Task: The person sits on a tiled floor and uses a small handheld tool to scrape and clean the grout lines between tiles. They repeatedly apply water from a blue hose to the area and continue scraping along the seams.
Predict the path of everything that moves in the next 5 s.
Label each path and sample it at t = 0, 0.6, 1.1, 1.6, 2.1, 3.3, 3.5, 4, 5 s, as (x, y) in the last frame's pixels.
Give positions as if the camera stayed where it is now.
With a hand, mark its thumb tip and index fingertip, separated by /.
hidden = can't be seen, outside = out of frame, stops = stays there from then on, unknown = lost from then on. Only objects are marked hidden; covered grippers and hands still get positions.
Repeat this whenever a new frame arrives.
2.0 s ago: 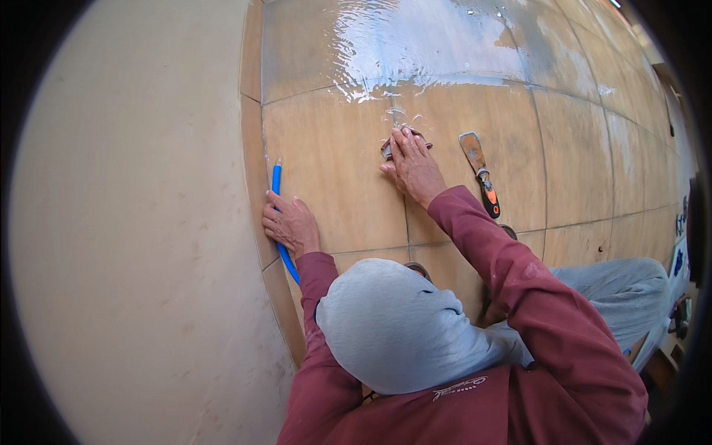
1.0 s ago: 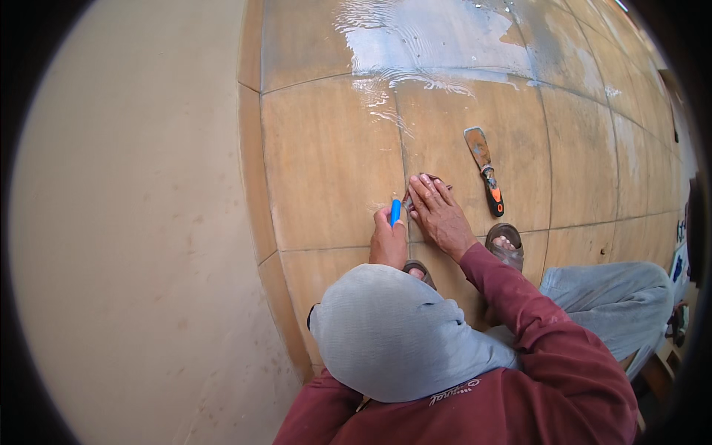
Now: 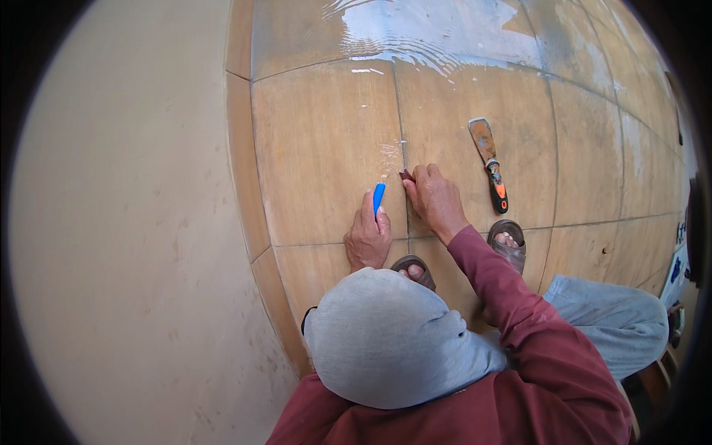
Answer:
blue water hose: (378, 197) (378, 196) (377, 201) (378, 198) (379, 198) (368, 203) (386, 196) (377, 196) (393, 229)
folded red-brown abrasive pad: (406, 177) (406, 134) (409, 164) (403, 147) (403, 108) (389, 104) (403, 46) (401, 107) (409, 225)
left hand: (382, 211)/(372, 191) (379, 209)/(370, 188) (378, 209)/(368, 188) (378, 208)/(368, 186) (380, 206)/(370, 186) (377, 211)/(366, 190) (383, 208)/(374, 187) (379, 207)/(369, 187) (391, 239)/(379, 214)
right hand: (407, 183)/(419, 178) (407, 144)/(411, 143) (411, 162)/(410, 156) (404, 154)/(406, 151) (406, 123)/(406, 117) (396, 96)/(399, 94) (400, 58)/(403, 56) (408, 119)/(408, 114) (410, 238)/(412, 234)

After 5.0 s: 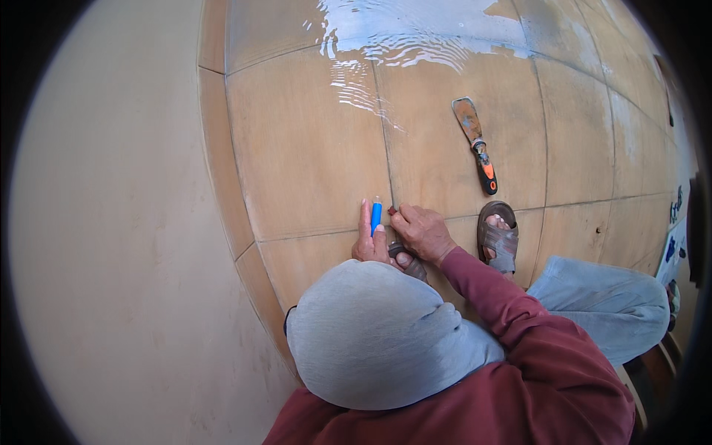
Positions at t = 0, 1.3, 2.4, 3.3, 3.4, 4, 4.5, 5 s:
blue water hose: (376, 216) (373, 170) (414, 186) (377, 214) (392, 212) (432, 200) (434, 198) (394, 225)
folded red-brown abrasive pad: (393, 211) (384, 194) (596, 180) (467, 168) (454, 215) (452, 226) (441, 221) (454, 199)
putty knife with orange and black handle: (477, 144) (477, 144) (601, 201) (589, 200) stops
left hand: (375, 227)/(360, 202) (384, 176)/(383, 167) (409, 184)/(400, 177) (388, 215)/(377, 214) (403, 215)/(391, 214) (442, 209)/(428, 200) (444, 201)/(430, 196) (399, 223)/(389, 222)
right hand: (395, 225)/(397, 220) (404, 192)/(399, 183) (610, 192)/(612, 183) (485, 180)/(480, 172) (471, 218)/(465, 210) (444, 207)/(442, 206) (439, 208)/(433, 199) (453, 232)/(441, 214)

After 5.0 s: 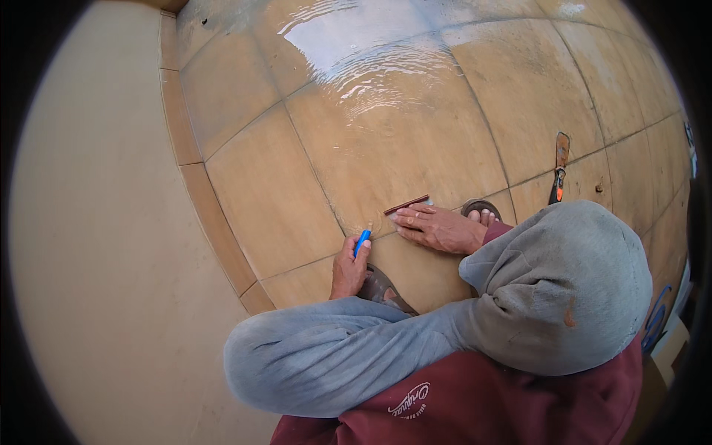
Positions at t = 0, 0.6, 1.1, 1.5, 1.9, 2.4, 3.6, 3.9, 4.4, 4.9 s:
blue water hose: (363, 240) (362, 231) (350, 244) (359, 292) (357, 285) (358, 286) (364, 282) (371, 281) (359, 285) (360, 281)
folded red-brown abrasive pad: (408, 207) (435, 117) (344, 142) (407, 239) (438, 186) (409, 212) (434, 212) (354, 224) (324, 169) (327, 146)
left hand: (364, 239)/(361, 238) (361, 235)/(362, 236) (350, 251)/(348, 247) (354, 291)/(351, 291) (360, 290)/(356, 292) (361, 290)/(356, 291) (366, 286)/(362, 285) (371, 288)/(365, 285) (360, 289)/(357, 286) (362, 285)/(359, 283)
right hand: (414, 237)/(398, 223) (426, 164)/(413, 135) (354, 189)/(335, 166) (426, 269)/(400, 255) (460, 232)/(433, 214) (434, 248)/(406, 230) (452, 247)/(426, 234) (382, 247)/(354, 238) (347, 193)/(324, 183) (341, 184)/(332, 176)

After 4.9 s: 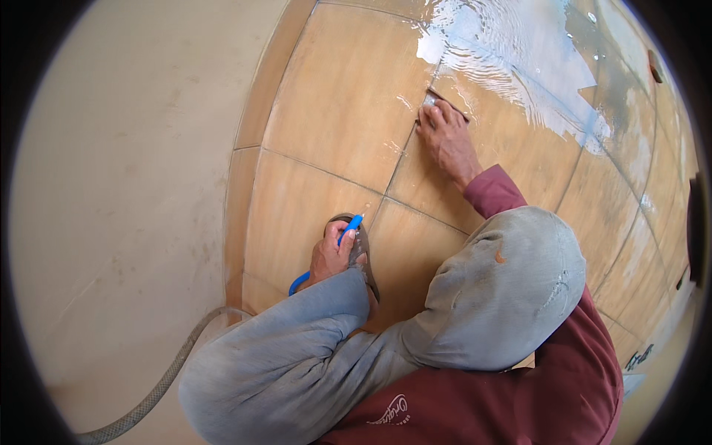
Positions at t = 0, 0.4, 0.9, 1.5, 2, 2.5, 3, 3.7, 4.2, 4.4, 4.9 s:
blue water hose: (353, 225) (355, 226) (356, 225) (356, 227) (378, 209) (371, 220) (373, 220) (370, 216) (362, 212) (365, 210) (362, 193)
folded red-brown abrasive pad: (442, 105) (404, 169) (404, 152) (409, 129) (400, 161) (462, 64) (467, 41) (473, 39) (556, 110) (563, 88) (502, 54)
left hand: (353, 230)/(348, 225) (354, 232)/(348, 227) (355, 232)/(349, 226) (357, 231)/(352, 223) (371, 220)/(371, 200) (366, 230)/(362, 211) (366, 227)/(364, 213) (365, 224)/(365, 210) (359, 219)/(362, 212) (360, 215)/(363, 209) (357, 194)/(359, 186)
right hand: (421, 141)/(419, 127) (409, 187)/(403, 182) (409, 182)/(400, 175) (418, 160)/(408, 155) (405, 187)/(399, 180) (434, 79)/(441, 64) (434, 65)/(442, 43) (438, 58)/(461, 41) (528, 111)/(552, 105) (527, 94)/(545, 83) (469, 69)/(491, 54)

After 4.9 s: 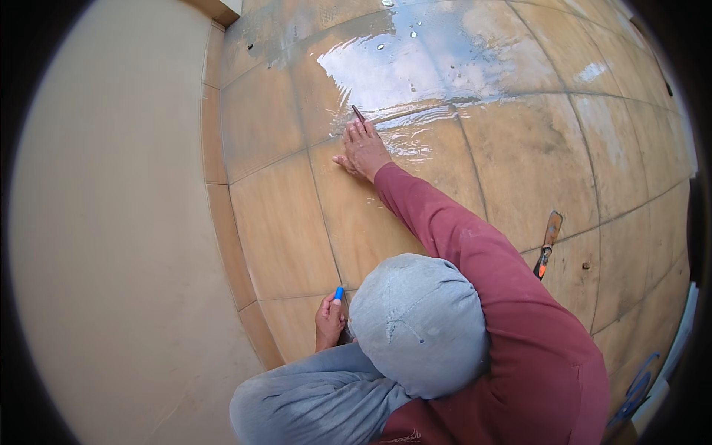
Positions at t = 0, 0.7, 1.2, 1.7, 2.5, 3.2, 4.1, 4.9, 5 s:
blue water hose: (339, 294) (334, 204) (399, 196) hidden hidden hidden hidden hidden hidden
folded red-brown abrasive pad: (356, 118) (504, 99) (484, 129) (512, 150) (443, 155) (451, 156) (491, 195) (471, 111) (470, 110)
left hand: (334, 297)/(336, 289) (337, 207)/(337, 209) (404, 201)/(399, 210) (426, 200)/(418, 221) (383, 234)/(376, 251) (382, 239)/(376, 257) (383, 248)/(375, 265) (391, 244)/(381, 259) (390, 245)/(380, 260)
right hand: (344, 153)/(351, 125) (474, 133)/(487, 109) (463, 159)/(475, 132) (486, 180)/(503, 155) (430, 199)/(431, 168) (437, 195)/(441, 167) (473, 223)/(479, 193) (461, 151)/(465, 127) (458, 146)/(461, 123)

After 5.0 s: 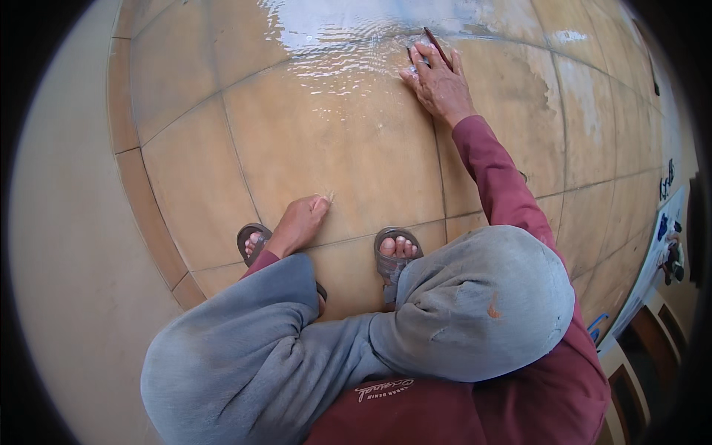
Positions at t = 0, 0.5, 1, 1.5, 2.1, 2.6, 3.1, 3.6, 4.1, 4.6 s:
folded red-brown abrasive pad: (429, 47) (452, 145) (448, 214) (416, 99) (384, 89) (400, 137) (389, 84) (386, 142) (399, 79) (343, 80)
left hand: (324, 199)/(314, 216) (354, 201)/(347, 221) (363, 162)/(359, 186) (328, 155)/(329, 181) (317, 180)/(317, 203) (300, 187)/(299, 206) (315, 186)/(313, 208) (306, 190)/(306, 211) (316, 183)/(313, 205) (310, 190)/(308, 211)
right hand: (409, 86)/(416, 59) (425, 186)/(442, 152) (423, 248)/(435, 221) (398, 139)/(404, 107) (371, 133)/(372, 100) (390, 166)/(387, 140) (376, 136)/(377, 103) (380, 182)/(379, 150) (386, 123)/(390, 89) (338, 144)/(338, 103)

